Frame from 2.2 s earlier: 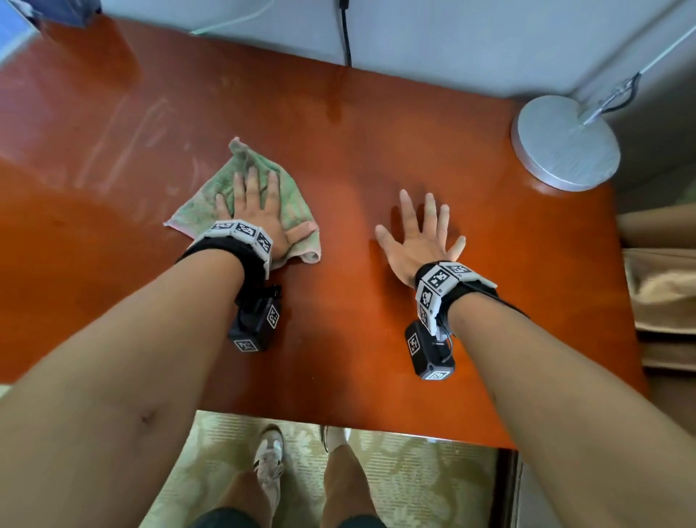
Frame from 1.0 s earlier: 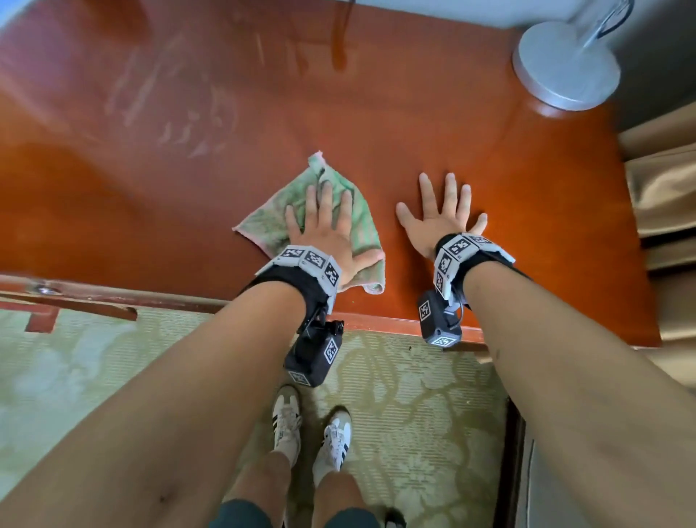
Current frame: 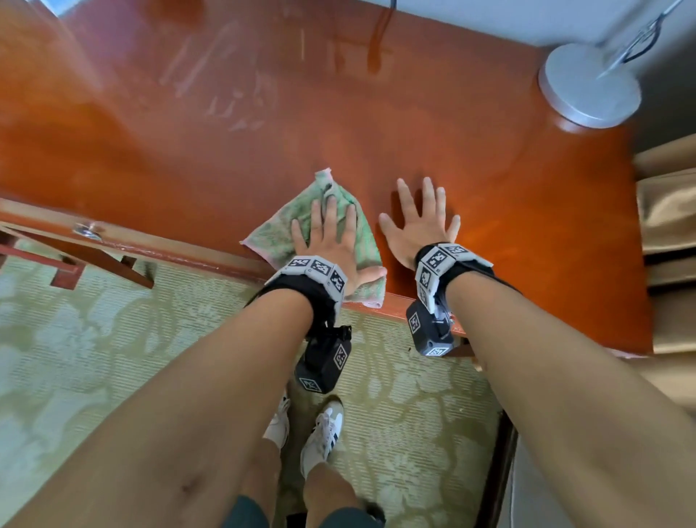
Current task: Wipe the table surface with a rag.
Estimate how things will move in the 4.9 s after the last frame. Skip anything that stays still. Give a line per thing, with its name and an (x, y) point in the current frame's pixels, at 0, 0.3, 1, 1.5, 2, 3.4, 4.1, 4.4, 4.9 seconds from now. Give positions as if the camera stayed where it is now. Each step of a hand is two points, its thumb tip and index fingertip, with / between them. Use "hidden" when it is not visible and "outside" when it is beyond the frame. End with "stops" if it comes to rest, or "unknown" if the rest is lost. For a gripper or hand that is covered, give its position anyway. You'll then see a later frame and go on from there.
green cleaning rag: (320, 234) (288, 223) (227, 185) (249, 164) (225, 122) (272, 69) (272, 36) (282, 19) (293, 6)
left hand: (388, 265)/(350, 203) (354, 255)/(323, 191) (288, 226)/(266, 159) (301, 210)/(287, 144) (274, 166)/(262, 105) (329, 99)/(304, 49) (328, 60)/(301, 17) (332, 35)/outside (337, 17)/outside
right hand: (384, 216)/(400, 182) (361, 217)/(377, 181) (302, 197)/(327, 167) (306, 193)/(332, 168) (307, 194)/(333, 170) (335, 80)/(351, 55) (333, 37)/(345, 16) (339, 38)/(352, 21) (340, 40)/(353, 23)

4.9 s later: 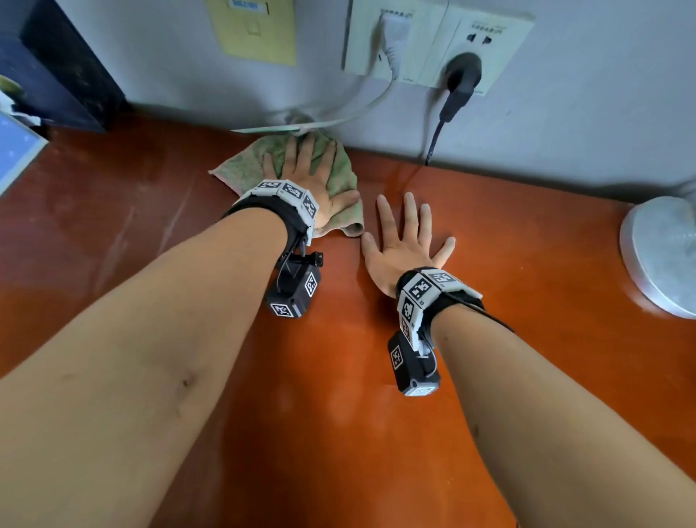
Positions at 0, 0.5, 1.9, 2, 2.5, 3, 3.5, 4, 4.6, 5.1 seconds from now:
green cleaning rag: (294, 177) (226, 178) (189, 228) (235, 237) (96, 293) (247, 327) (74, 374) (220, 444) (83, 486) outside
left hand: (357, 193)/(332, 141) (295, 183)/(253, 136) (272, 232)/(217, 183) (317, 256)/(269, 200) (195, 287)/(128, 237) (333, 353)/(285, 281) (180, 378)/(117, 310) (303, 517)/(278, 407) (191, 525)/(145, 421) outside/(218, 496)
right hand: (367, 234)/(379, 199) (366, 235)/(379, 199) (368, 235)/(379, 200) (367, 235)/(378, 200) (362, 243)/(380, 201) (327, 321)/(353, 261) (299, 363)/(331, 303) (304, 424)/(345, 368) (268, 495)/(311, 429) outside/(295, 470)

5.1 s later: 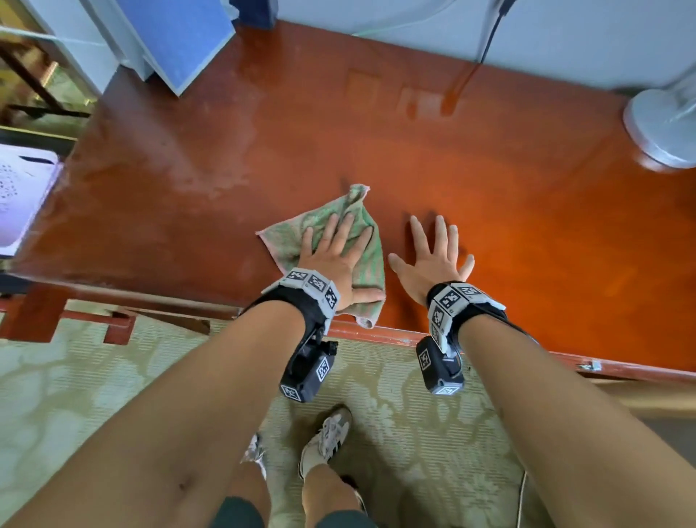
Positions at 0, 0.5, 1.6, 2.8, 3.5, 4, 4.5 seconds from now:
green cleaning rag: (328, 247) (208, 251) (80, 235) (85, 185) (186, 178) (152, 165) (220, 151)
left hand: (388, 290)/(368, 225) (274, 289)/(252, 221) (158, 262)/(123, 201) (148, 199)/(97, 150) (242, 215)/(224, 153) (224, 187)/(187, 134) (280, 181)/(258, 126)
right hand: (392, 254)/(413, 217) (308, 261)/(332, 222) (161, 243)/(214, 196) (217, 206)/(277, 173) (257, 207)/(282, 172) (257, 207)/(279, 169) (295, 186)/(314, 143)

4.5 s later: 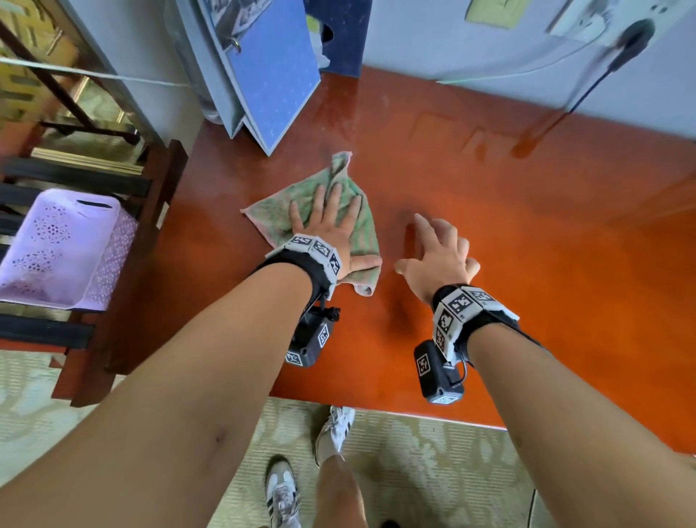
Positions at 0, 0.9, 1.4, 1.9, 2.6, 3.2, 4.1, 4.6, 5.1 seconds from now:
green cleaning rag: (320, 219) (337, 130) (344, 111) (347, 107) (376, 116) (384, 87) (367, 105) (320, 151) (273, 194)
left hand: (386, 255)/(358, 191) (388, 161)/(364, 109) (387, 139)/(370, 86) (393, 132)/(348, 82) (421, 148)/(399, 96) (438, 100)/(387, 65) (411, 124)/(394, 86) (366, 166)/(339, 125) (323, 202)/(289, 159)
right hand: (401, 260)/(419, 212) (408, 155)/(419, 133) (414, 144)/(424, 122) (419, 146)/(424, 123) (420, 152)/(449, 111) (427, 145)/(453, 120) (429, 143)/(462, 123) (406, 161)/(419, 114) (329, 185)/(338, 142)

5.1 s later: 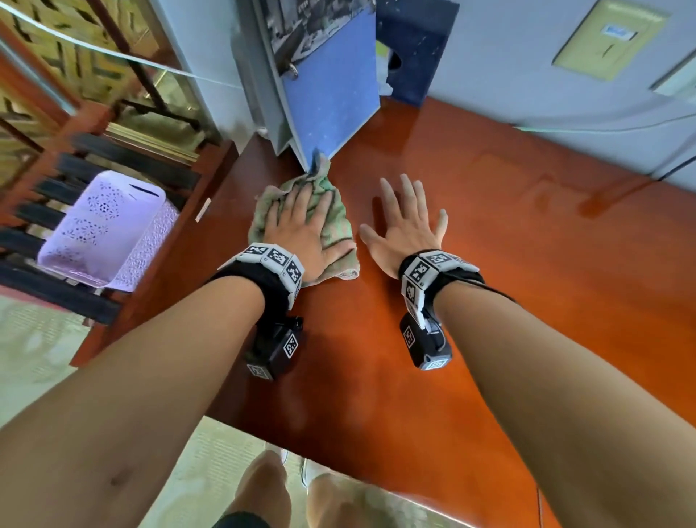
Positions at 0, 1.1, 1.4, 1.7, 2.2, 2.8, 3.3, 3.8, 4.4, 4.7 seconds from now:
green cleaning rag: (304, 221) (262, 179) (262, 182) (244, 211) (189, 263) (172, 316) (247, 370) (431, 377) (565, 461) (496, 394)
left hand: (354, 239)/(329, 188) (303, 195)/(261, 139) (298, 198)/(257, 142) (285, 237)/(246, 175) (215, 269)/(209, 229) (152, 293)/(153, 277) (234, 284)/(221, 236) (330, 334)/(293, 260) (402, 381)/(378, 283) (407, 371)/(382, 272)
right hand: (364, 223)/(383, 178) (321, 231)/(362, 194) (321, 231)/(361, 191) (341, 240)/(391, 204) (202, 273)/(198, 232) (159, 374)/(151, 334) (218, 413)/(216, 361) (370, 389)/(413, 351) (504, 459)/(559, 442) (429, 393)/(482, 370)

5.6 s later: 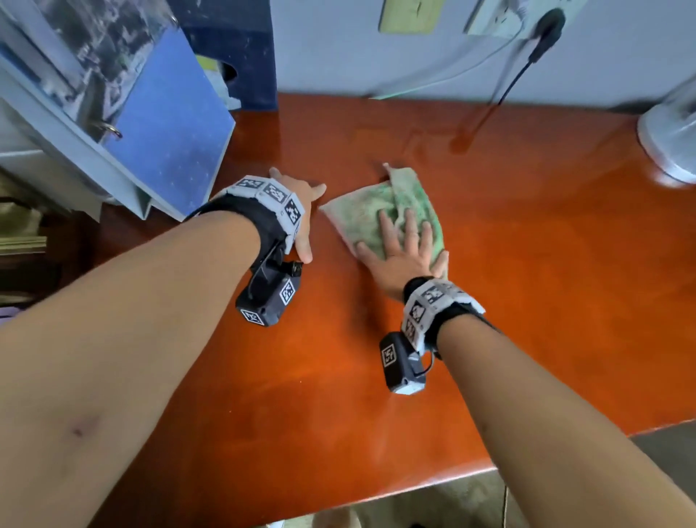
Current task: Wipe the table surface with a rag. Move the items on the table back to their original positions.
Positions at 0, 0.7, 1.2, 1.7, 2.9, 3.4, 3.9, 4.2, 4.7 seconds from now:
green cleaning rag: (389, 218) (345, 152) (255, 210) (222, 267) (329, 419) (319, 434) outside outside outside
left hand: (306, 256)/(321, 176) (315, 230)/(309, 159) (220, 275)/(203, 270) (176, 376)/(143, 262) (315, 441)/(290, 428) (302, 468)/(305, 435) outside outside outside
right hand: (356, 246)/(380, 213) (324, 182)/(329, 155) (234, 258)/(231, 217) (192, 314)/(190, 271) (341, 442)/(320, 400) (347, 412)/(340, 407) outside outside outside

